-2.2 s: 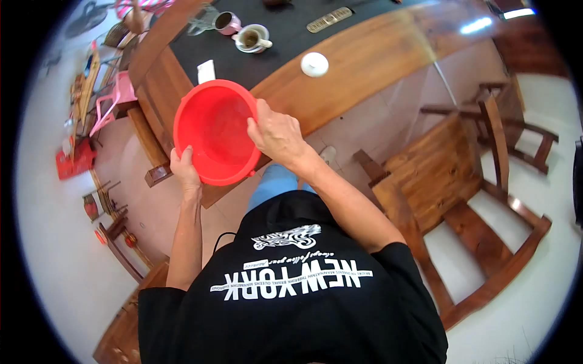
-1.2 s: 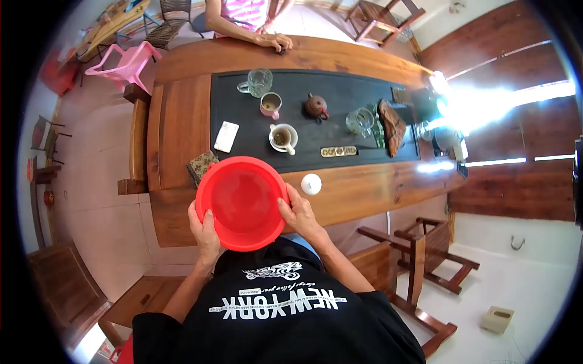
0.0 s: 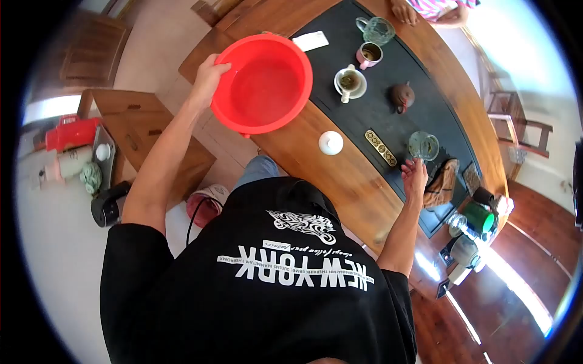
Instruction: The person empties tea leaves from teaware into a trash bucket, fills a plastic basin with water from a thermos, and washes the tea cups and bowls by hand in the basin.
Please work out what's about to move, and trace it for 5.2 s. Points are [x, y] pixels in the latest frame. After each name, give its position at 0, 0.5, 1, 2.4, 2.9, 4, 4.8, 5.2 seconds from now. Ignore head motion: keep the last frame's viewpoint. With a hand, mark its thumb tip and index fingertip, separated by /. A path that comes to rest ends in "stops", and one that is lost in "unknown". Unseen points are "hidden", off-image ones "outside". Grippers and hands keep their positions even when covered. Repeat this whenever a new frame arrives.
red plastic basin: [261, 85] [263, 85] [261, 85] [248, 82] [246, 81] [247, 83] [250, 82] [257, 82]
textured glass pitcher: [423, 147] [414, 149] [340, 107] [253, 82] [247, 78] [246, 71] [249, 76] [242, 76]
left hand: [229, 62]/[231, 59] [229, 63]/[232, 60] [226, 56]/[231, 55] [219, 54]/[227, 53] [218, 55]/[225, 55] [220, 54]/[229, 54] stops
right hand: [420, 158]/[415, 159] [414, 165]/[404, 167] [359, 144]/[347, 155] [261, 89]/[276, 92] [257, 88]/[270, 95] [253, 102]/[252, 102] [256, 108]/[262, 112] [263, 105]/[253, 117]

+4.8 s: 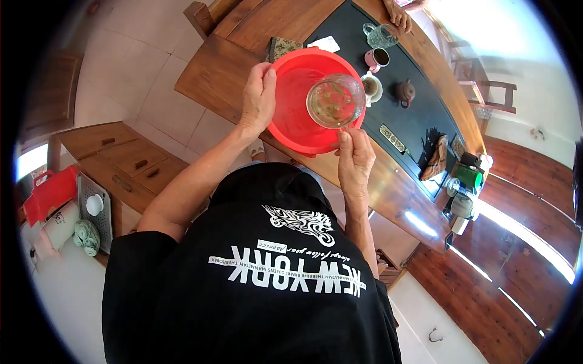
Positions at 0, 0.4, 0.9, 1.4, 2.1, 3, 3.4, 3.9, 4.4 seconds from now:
textured glass pitcher: [335, 101] [332, 103] [397, 128] [414, 142] [392, 107] stops
white tea strainer: [370, 86] [370, 86] [370, 86] [370, 86] [370, 86] [371, 87] [397, 95] [401, 106] [394, 105]
right hand: [342, 132]/[340, 134] [352, 130]/[336, 140] [410, 165]/[388, 164] [417, 158]/[406, 160] [396, 120]/[388, 123] [370, 101]/[364, 107] [399, 113]/[393, 115] [411, 114]/[412, 118] [403, 114]/[404, 116]

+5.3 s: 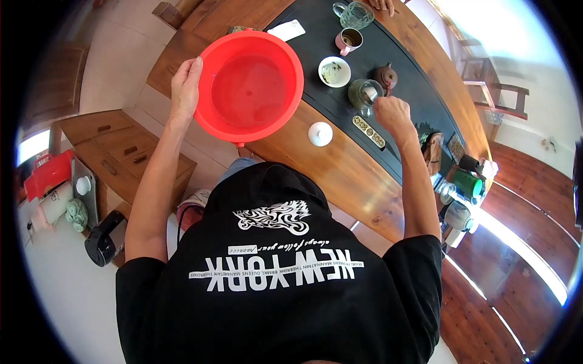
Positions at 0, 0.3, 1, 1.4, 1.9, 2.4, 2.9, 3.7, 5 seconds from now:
white tea strainer: [369, 94] [377, 95] [386, 95] [380, 94] [405, 106] [403, 135] [393, 131] [389, 132] [389, 132]
white porcelain tea bowl: [334, 72] [334, 72] [334, 72] [334, 72] [334, 72] [334, 72] [334, 72] [334, 72] [320, 86]
left hand: [198, 58]/[207, 61] [198, 58]/[207, 61] [197, 58]/[207, 61] [198, 59]/[206, 61] [197, 58]/[208, 61] [197, 59]/[206, 62] [197, 59]/[206, 60] [196, 58]/[207, 60] [275, 115]/[274, 59]
right hand: [379, 107]/[382, 110] [390, 103]/[392, 107] [399, 108]/[397, 111] [393, 114]/[394, 115] [411, 127]/[406, 127] [405, 154]/[401, 154] [393, 145]/[390, 145] [367, 135]/[364, 135] [335, 98]/[323, 99]

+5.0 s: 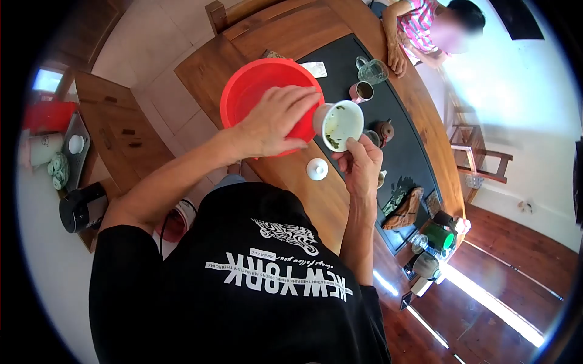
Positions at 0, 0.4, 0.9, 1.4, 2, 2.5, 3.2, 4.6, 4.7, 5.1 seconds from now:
textured glass pitcher: [372, 138] [372, 138] [363, 143] [379, 128] [335, 93] [326, 86] [323, 81] [312, 82] [310, 84] [330, 81]
white porcelain tea bowl: [341, 126] [301, 130] [247, 101] [262, 109] [281, 111] [283, 110] [293, 115] [292, 104] [291, 104] [286, 105]
left hand: [300, 139]/[318, 94] [298, 151]/[297, 107] [261, 125]/[236, 87] [270, 133]/[253, 93] [280, 137]/[271, 90] [284, 138]/[273, 88] [291, 148]/[286, 94] [297, 133]/[288, 79] [297, 134]/[288, 81] [290, 135]/[281, 86]
right hand: [351, 138]/[341, 136] [366, 158]/[356, 154] [365, 154]/[356, 154] [385, 149]/[374, 157] [345, 124]/[349, 134] [336, 117]/[346, 123] [333, 118]/[346, 121] [331, 124]/[341, 122] [331, 125]/[340, 122] [349, 122]/[350, 126]

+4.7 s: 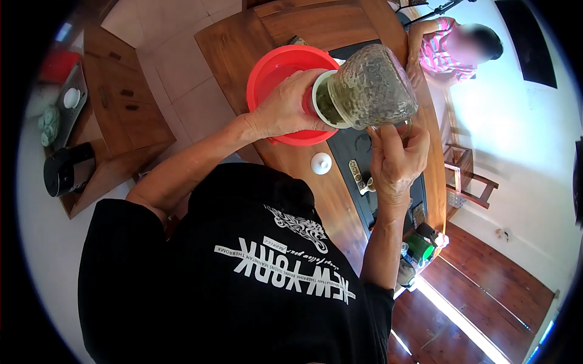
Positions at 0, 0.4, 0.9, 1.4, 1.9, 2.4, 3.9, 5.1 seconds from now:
textured glass pitcher: [371, 88] [389, 91] [382, 144] [366, 137] stops
white porcelain tea bowl: [332, 99] [329, 99] [310, 100] [306, 100] [311, 101] [315, 103] [311, 98] [293, 88]
left hand: [333, 129]/[335, 76] [328, 129]/[329, 79] [311, 127]/[309, 80] [310, 128]/[303, 80] [310, 129]/[305, 79] [309, 128]/[310, 77] [309, 123]/[305, 75] [295, 118]/[288, 67]
right hand: [372, 130]/[383, 129] [389, 131]/[388, 135] [382, 162]/[372, 162] [368, 148]/[358, 150] [378, 157]/[381, 150] [331, 153]/[317, 126] [342, 141]/[325, 119] [387, 125]/[387, 123]

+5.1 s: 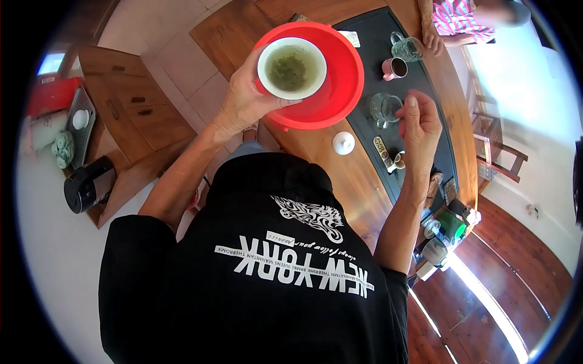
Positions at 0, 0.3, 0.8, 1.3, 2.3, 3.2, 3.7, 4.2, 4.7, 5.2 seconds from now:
white porcelain tea bowl: [291, 68] [295, 70] [294, 68] [299, 65] [299, 70] [331, 98] [359, 151] [341, 167] [243, 235] [175, 236]
left hand: [299, 101]/[282, 47] [301, 103]/[285, 49] [301, 98]/[286, 47] [299, 91]/[287, 43] [295, 90]/[294, 48] [326, 124]/[336, 75] [345, 171]/[362, 123] [305, 138]/[345, 116] [266, 128]/[286, 116] [264, 129]/[276, 121]
right hand: [406, 98]/[406, 95] [395, 122]/[395, 116] [381, 130]/[379, 124] [381, 136]/[380, 129] [372, 130]/[376, 121] [292, 137]/[383, 76] [330, 178]/[406, 135] [313, 166]/[382, 171] [228, 221]/[266, 251] [171, 223]/[182, 252]

